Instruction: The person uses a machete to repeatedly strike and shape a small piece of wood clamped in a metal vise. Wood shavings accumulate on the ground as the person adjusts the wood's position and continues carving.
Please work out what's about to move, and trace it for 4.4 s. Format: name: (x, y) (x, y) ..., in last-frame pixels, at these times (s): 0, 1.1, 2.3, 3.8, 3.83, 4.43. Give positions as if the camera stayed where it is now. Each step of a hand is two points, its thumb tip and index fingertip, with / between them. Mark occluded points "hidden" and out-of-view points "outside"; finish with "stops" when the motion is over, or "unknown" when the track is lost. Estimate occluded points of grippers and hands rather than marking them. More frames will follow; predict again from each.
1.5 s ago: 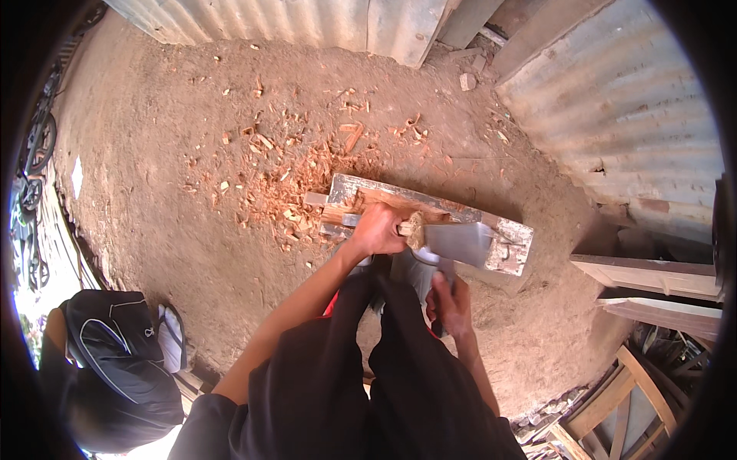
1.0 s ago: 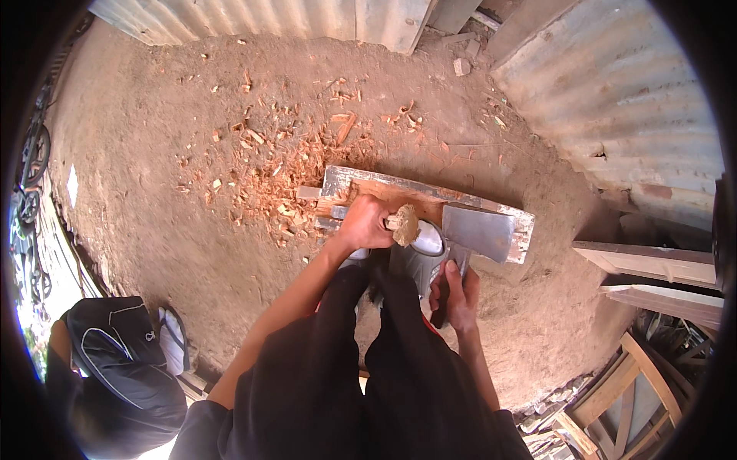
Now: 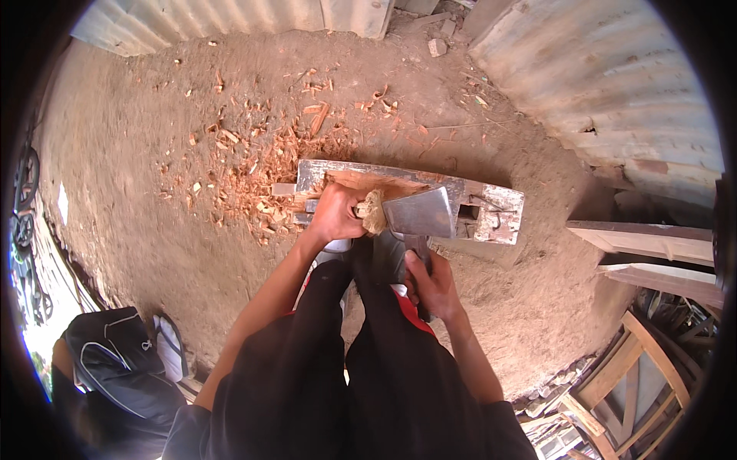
steel hatchet with dark handle: (418, 223) (442, 216) (417, 224) (474, 227) (475, 227) (456, 219)
chisel with mushroomed wooden handle: (360, 210) (360, 211) (366, 211) (391, 210) (391, 208) (394, 201)
left hand: (371, 218)/(366, 206) (364, 220)/(367, 203) (373, 220)/(373, 199) (390, 214)/(390, 204) stops
right hand: (414, 252)/(411, 267) (421, 245)/(415, 263) (418, 250)/(422, 267) (459, 259)/(457, 276) (460, 260)/(458, 277) (439, 252)/(441, 271)

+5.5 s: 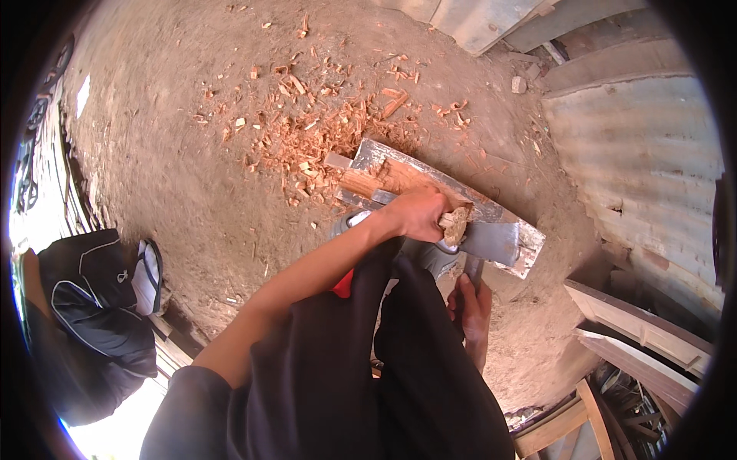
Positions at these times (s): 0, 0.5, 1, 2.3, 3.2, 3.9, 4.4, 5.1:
steel hatchet with dark handle: (485, 248) (496, 236) (487, 240) (487, 240) (493, 238) (502, 252) (487, 247) (485, 233)
right hand: (464, 275)/(457, 288) (480, 259)/(467, 271) (487, 268)/(486, 268) (470, 286)/(476, 254) (469, 260)/(474, 256) (473, 272)/(477, 260) (463, 265)/(472, 253) (465, 259)/(467, 256)

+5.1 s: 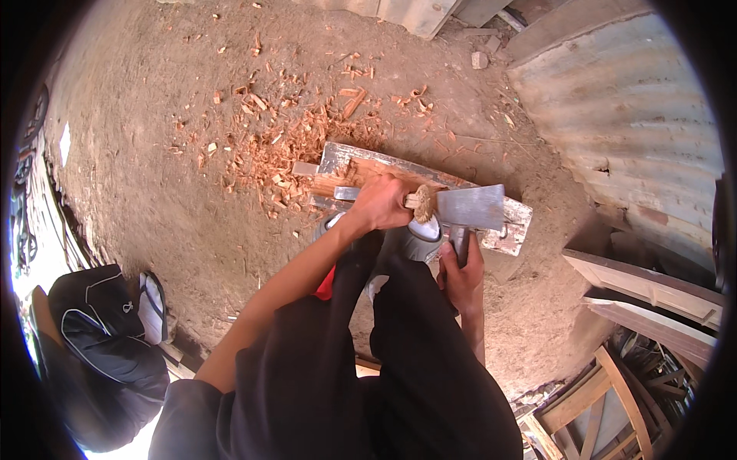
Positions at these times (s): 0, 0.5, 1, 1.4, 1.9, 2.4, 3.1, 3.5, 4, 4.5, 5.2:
steel hatchet with dark handle: (465, 215) (454, 215) (464, 209) (446, 205) (458, 197) (435, 203) (428, 204) (481, 235) (497, 236) (499, 233) (485, 225)
chisel with mushroomed wooden handle: (411, 201) (401, 195) (400, 194) (395, 194) (389, 189) (384, 189) (368, 191) (427, 219) (417, 213) (423, 204) (429, 200)
left hand: (406, 208)/(406, 198) (400, 205)/(403, 193) (396, 202)/(397, 191) (397, 200)/(397, 188) (391, 197)/(390, 185) (390, 197)/(387, 186) (375, 193)/(374, 178) (416, 228)/(418, 212) (415, 220)/(424, 204) (421, 209)/(420, 200) (425, 207)/(426, 195)
right hand: (445, 244)/(449, 241) (437, 243)/(447, 231) (434, 238)/(441, 227) (430, 236)/(437, 226) (430, 229)/(438, 217) (420, 234)/(433, 220) (415, 238)/(427, 223) (458, 267)/(465, 254) (470, 268)/(472, 250) (468, 255)/(469, 247) (465, 244)/(462, 241)

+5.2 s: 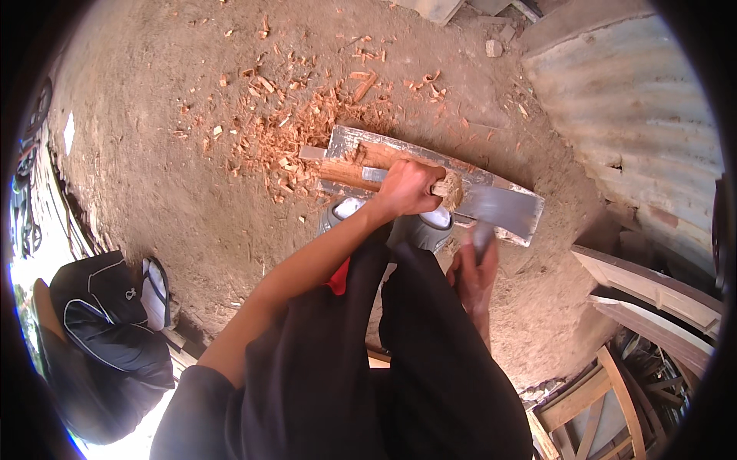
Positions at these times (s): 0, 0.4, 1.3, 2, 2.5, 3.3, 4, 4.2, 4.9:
steel hatchet with dark handle: (495, 215) (488, 210) (516, 208) (497, 212) (502, 210) (482, 211) (485, 221) (489, 219) (490, 228)
right hand: (474, 234)/(471, 231) (473, 236)/(471, 231) (494, 218)/(488, 217) (479, 230)/(475, 231) (483, 225)/(479, 225) (470, 240)/(467, 239) (468, 248)/(466, 240) (472, 246)/(467, 238) (477, 252)/(471, 246)

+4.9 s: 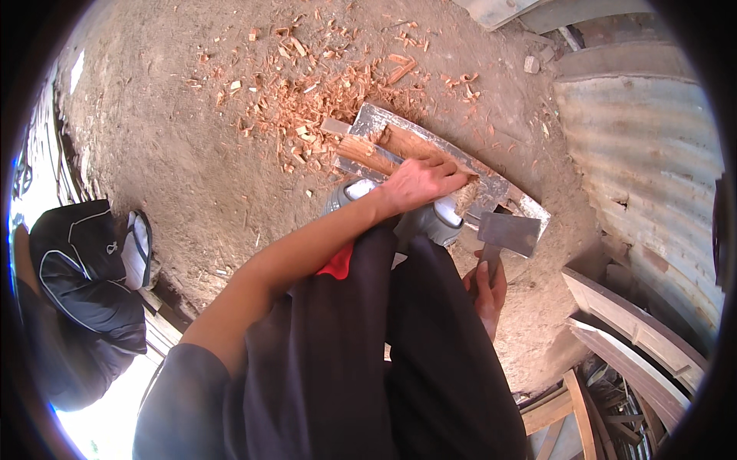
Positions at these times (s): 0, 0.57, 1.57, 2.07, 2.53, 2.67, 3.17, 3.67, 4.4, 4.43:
steel hatchet with dark handle: (502, 238) (483, 226) (493, 232) (522, 245) (488, 228) (512, 236) (485, 225) (510, 234) (495, 237) (495, 240)
chisel with mushroomed wooden handle: (454, 194) (435, 190) (440, 191) (446, 184) (439, 188) (436, 187) (438, 192) (436, 190) (426, 180) (426, 180)
left hand: (448, 187)/(459, 179) (427, 196)/(446, 175) (438, 198)/(444, 186) (438, 191)/(444, 179) (436, 194)/(443, 180) (430, 192)/(439, 180) (433, 196)/(440, 184) (430, 194)/(438, 181) (426, 189)/(439, 169) (426, 188)/(438, 168)
right hand: (486, 259)/(479, 252) (464, 251)/(460, 241) (467, 255)/(469, 245) (490, 257)/(494, 248) (471, 252)/(474, 245) (481, 254)/(484, 248) (461, 248)/(465, 243) (482, 250)/(481, 240) (460, 253)/(464, 245) (461, 252)/(465, 245)

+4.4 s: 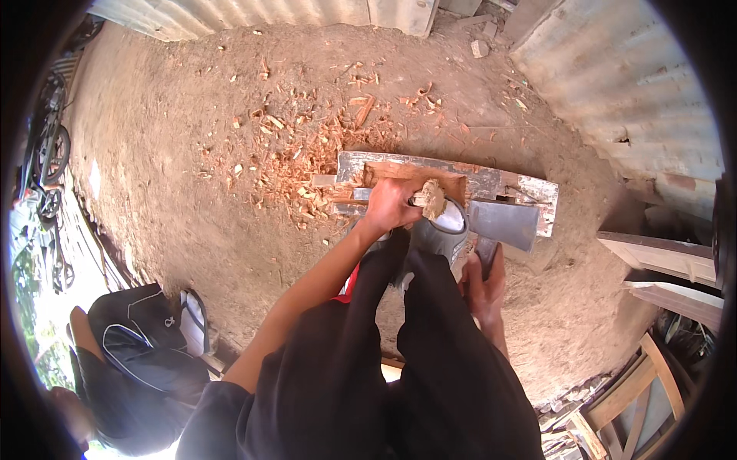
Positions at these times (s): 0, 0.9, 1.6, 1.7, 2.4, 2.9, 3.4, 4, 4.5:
steel hatchet with dark handle: (499, 231) (493, 227) (486, 228) (502, 234) (475, 228) (483, 228) (480, 220) (489, 219) (481, 232)
chisel with mushroomed wooden handle: (419, 199) (433, 222) (428, 211) (434, 210) (429, 207) (430, 205) (420, 204) (420, 206) (428, 219)
left hand: (422, 206)/(426, 184) (425, 229)/(429, 212) (428, 217)/(434, 197) (428, 217)/(435, 196) (422, 215)/(428, 193) (422, 215)/(428, 192) (415, 212)/(422, 189) (420, 212)/(422, 191) (423, 216)/(432, 207)

